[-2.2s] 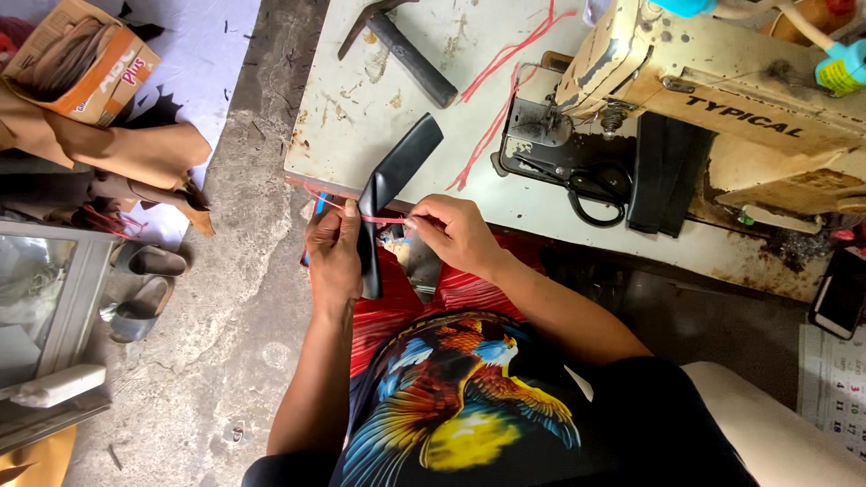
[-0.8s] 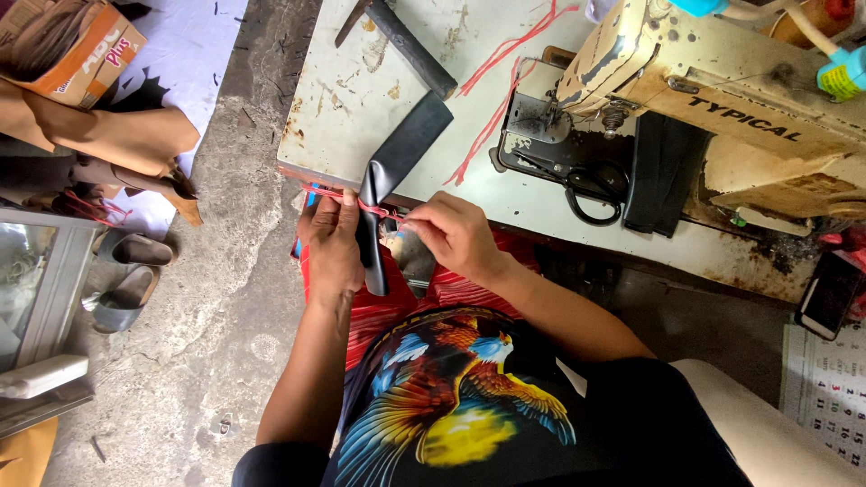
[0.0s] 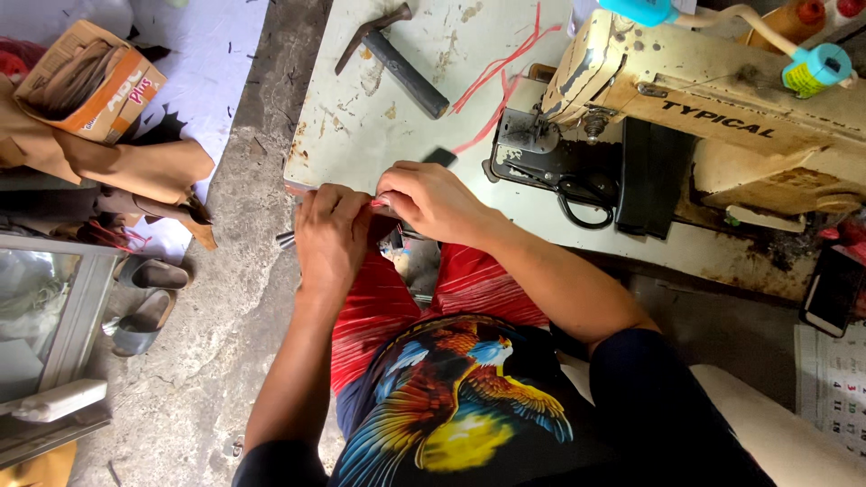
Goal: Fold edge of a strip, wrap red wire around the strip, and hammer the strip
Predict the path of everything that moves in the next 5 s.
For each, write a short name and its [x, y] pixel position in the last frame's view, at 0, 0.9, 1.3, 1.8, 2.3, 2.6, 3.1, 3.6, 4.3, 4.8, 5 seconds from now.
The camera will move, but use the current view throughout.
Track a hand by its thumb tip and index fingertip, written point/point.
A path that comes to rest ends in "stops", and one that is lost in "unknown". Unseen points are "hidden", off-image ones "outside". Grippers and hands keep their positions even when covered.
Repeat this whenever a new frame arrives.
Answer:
black leather strip: [376, 203] [390, 181] [390, 179] [389, 182] [388, 184] [388, 189] [389, 196] [390, 199] [378, 197] stops
red string: [377, 202] [388, 200] [388, 199] [388, 197] [386, 195] [388, 201] [391, 213] [391, 211] [377, 195] stops
left hand: [367, 203]/[366, 207] [394, 202]/[390, 196] [394, 216]/[395, 219] [386, 194]/[385, 196] [384, 194]/[378, 195] [383, 195]/[376, 197] [388, 201]/[381, 207] [386, 216]/[379, 210] [375, 199]/[368, 212] [371, 195]/[356, 202] [359, 193]/[348, 195]
right hand: [384, 194]/[386, 197] [400, 197]/[405, 197] [402, 192]/[393, 191] [400, 191]/[396, 191] [398, 187]/[398, 188] [398, 201]/[402, 207] [407, 211]/[413, 218] [407, 213]/[417, 214] [382, 189]/[376, 189] [391, 189]/[391, 193] [391, 197]/[395, 202]

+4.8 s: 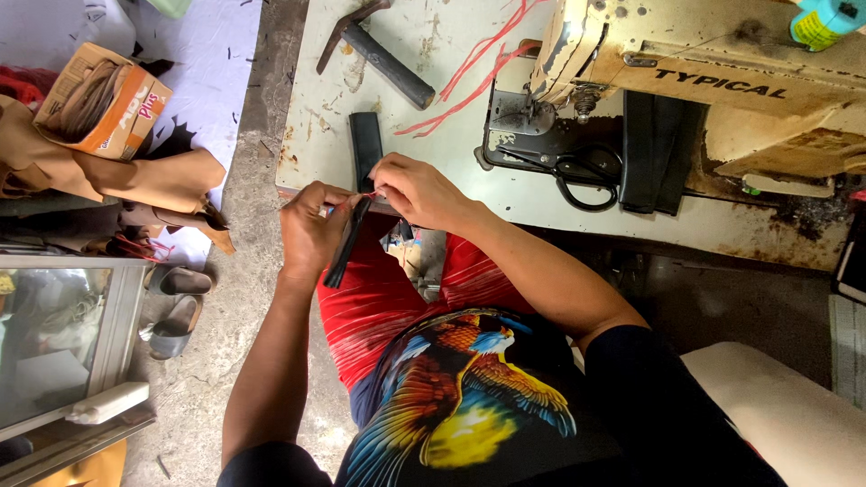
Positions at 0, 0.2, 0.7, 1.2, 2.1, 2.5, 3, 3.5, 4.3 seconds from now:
black leather strip: [364, 198] [364, 194] [362, 183] [367, 178] [370, 179] [371, 177] [373, 174] [377, 162] [376, 182]
left hand: [358, 198]/[343, 206] [347, 196]/[336, 199] [343, 177]/[348, 184] [355, 175]/[351, 184] [368, 197]/[378, 196] [371, 195]/[373, 193] [367, 193]/[368, 192] [370, 197]/[366, 198] [371, 200]/[374, 196]
right hand: [379, 190]/[379, 193] [379, 198]/[385, 202] [381, 201]/[383, 201] [378, 212]/[379, 209] [380, 194]/[383, 198] [383, 185]/[370, 178] [378, 188]/[386, 192] [373, 196]/[383, 199] [389, 188]/[380, 188]

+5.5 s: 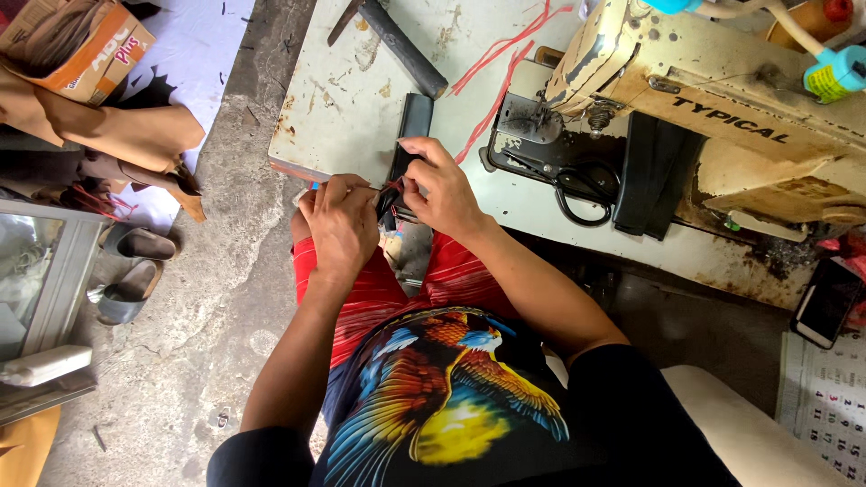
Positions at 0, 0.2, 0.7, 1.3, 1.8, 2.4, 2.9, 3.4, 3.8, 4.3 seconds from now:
black leather strip: [394, 185] [397, 186] [405, 185] [390, 214] [318, 226] [264, 224] [280, 241] [279, 247] [303, 255] [302, 249]
red string: [391, 185] [396, 189] [402, 190] [381, 217] [324, 226] [276, 224] [292, 246] [279, 246] [303, 253] [302, 247]
left hand: [369, 205]/[374, 200] [372, 203]/[376, 200] [373, 203]/[381, 200] [375, 229]/[376, 216] [309, 215]/[309, 215] [254, 212]/[254, 203] [268, 223]/[285, 218] [275, 236]/[279, 233] [299, 241]/[304, 242] [287, 246]/[293, 240]
right hand: [407, 178]/[413, 183] [416, 183]/[423, 188] [421, 192]/[425, 191] [398, 219]/[385, 204] [334, 246]/[335, 243] [279, 227]/[277, 236] [288, 242]/[289, 258] [301, 243]/[296, 255] [310, 286]/[302, 286] [327, 250]/[325, 254]

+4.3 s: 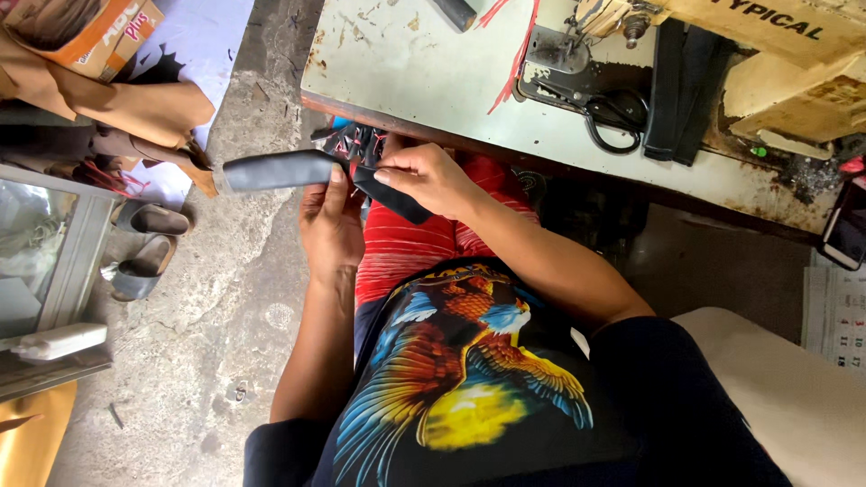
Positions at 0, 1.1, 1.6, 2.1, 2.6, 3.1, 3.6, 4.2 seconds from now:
black leather strip: [352, 172] [365, 211] [300, 178] hidden hidden hidden hidden hidden
red string: [352, 170] [365, 210] [301, 176] hidden hidden hidden hidden hidden
black leather strip: [670, 92] [670, 92] [670, 92] [670, 92] [686, 83] [660, 157] [364, 96] [398, 68]
left hand: [341, 165]/[345, 160] [298, 236]/[304, 225] [276, 216]/[279, 214] [348, 208]/[352, 212] [335, 244]/[334, 225] [397, 140]/[400, 137] [352, 100]/[350, 86] [413, 103]/[389, 57]
right hand: [374, 176]/[372, 181] [377, 192]/[374, 200] [413, 154]/[402, 131] [483, 149]/[480, 135] [683, 114]/[692, 117] [767, 205]/[742, 182] [457, 105]/[449, 92] [413, 116]/[417, 64]

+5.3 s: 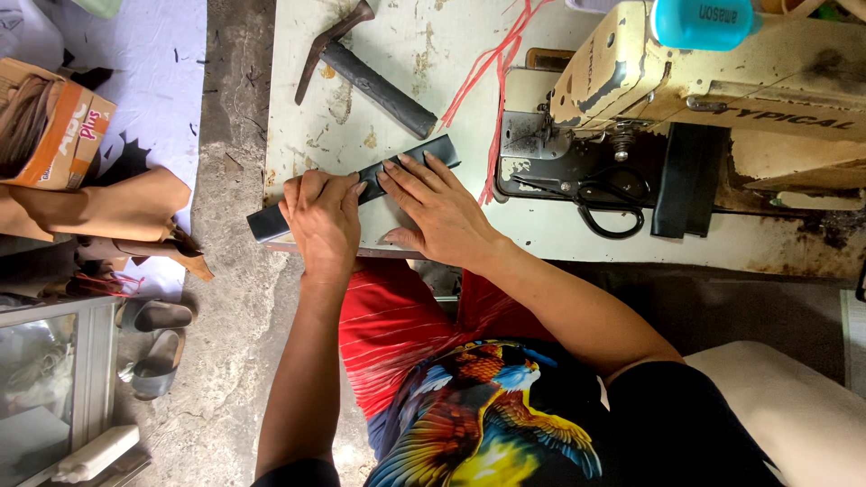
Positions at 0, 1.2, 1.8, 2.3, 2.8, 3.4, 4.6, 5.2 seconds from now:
black leather strip: [359, 187] [366, 187] [369, 184] [374, 186] [370, 189] [370, 196] [356, 205] [366, 269]
left hand: [360, 182]/[356, 181] [362, 179]/[355, 194] [355, 186]/[359, 178] [361, 199]/[364, 188] [364, 205]/[365, 201] [358, 212]/[357, 197] [348, 212]/[336, 203] [328, 291]/[339, 269]
right hand: [381, 239]/[378, 173] [375, 240]/[382, 176] [376, 238]/[381, 175] [378, 239]/[381, 177] [387, 224]/[365, 174] [383, 231]/[364, 184] [377, 239]/[358, 206] [378, 275]/[386, 261]

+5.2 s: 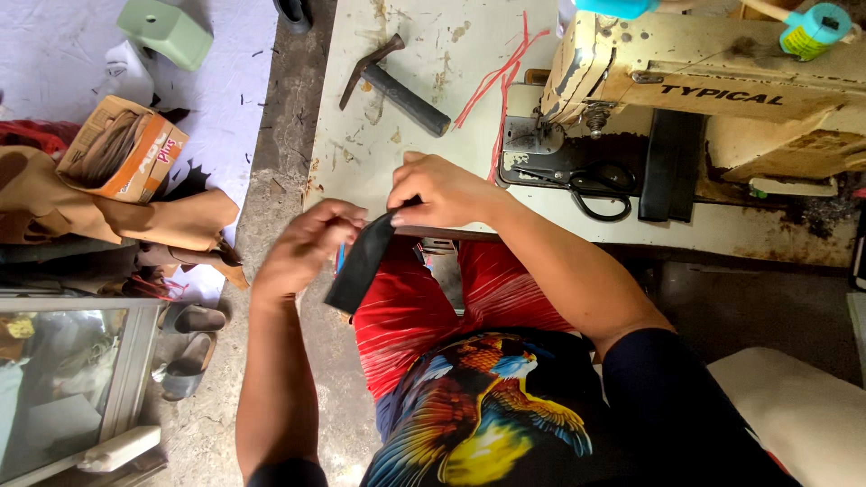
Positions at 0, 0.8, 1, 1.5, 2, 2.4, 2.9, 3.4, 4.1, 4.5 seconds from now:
black leather strip: [383, 223] [375, 242] [380, 246] [380, 257] [381, 255] [386, 244] [384, 254] [377, 258] [377, 251] [378, 246]
left hand: [351, 232]/[361, 217] [370, 259]/[365, 258] [370, 262]/[367, 254] [381, 271]/[379, 257] [388, 266]/[383, 260] [353, 260]/[353, 261] [374, 263]/[377, 257] [379, 265]/[386, 256] [387, 262]/[383, 249] [376, 258]/[371, 248]
right hand: [392, 226]/[399, 218] [392, 256]/[390, 211] [382, 249]/[382, 229] [396, 246]/[398, 247] [398, 250]/[414, 252] [420, 235]/[417, 230] [397, 258]/[399, 244] [396, 249]/[404, 250] [398, 248]/[395, 248] [387, 248]/[378, 244]

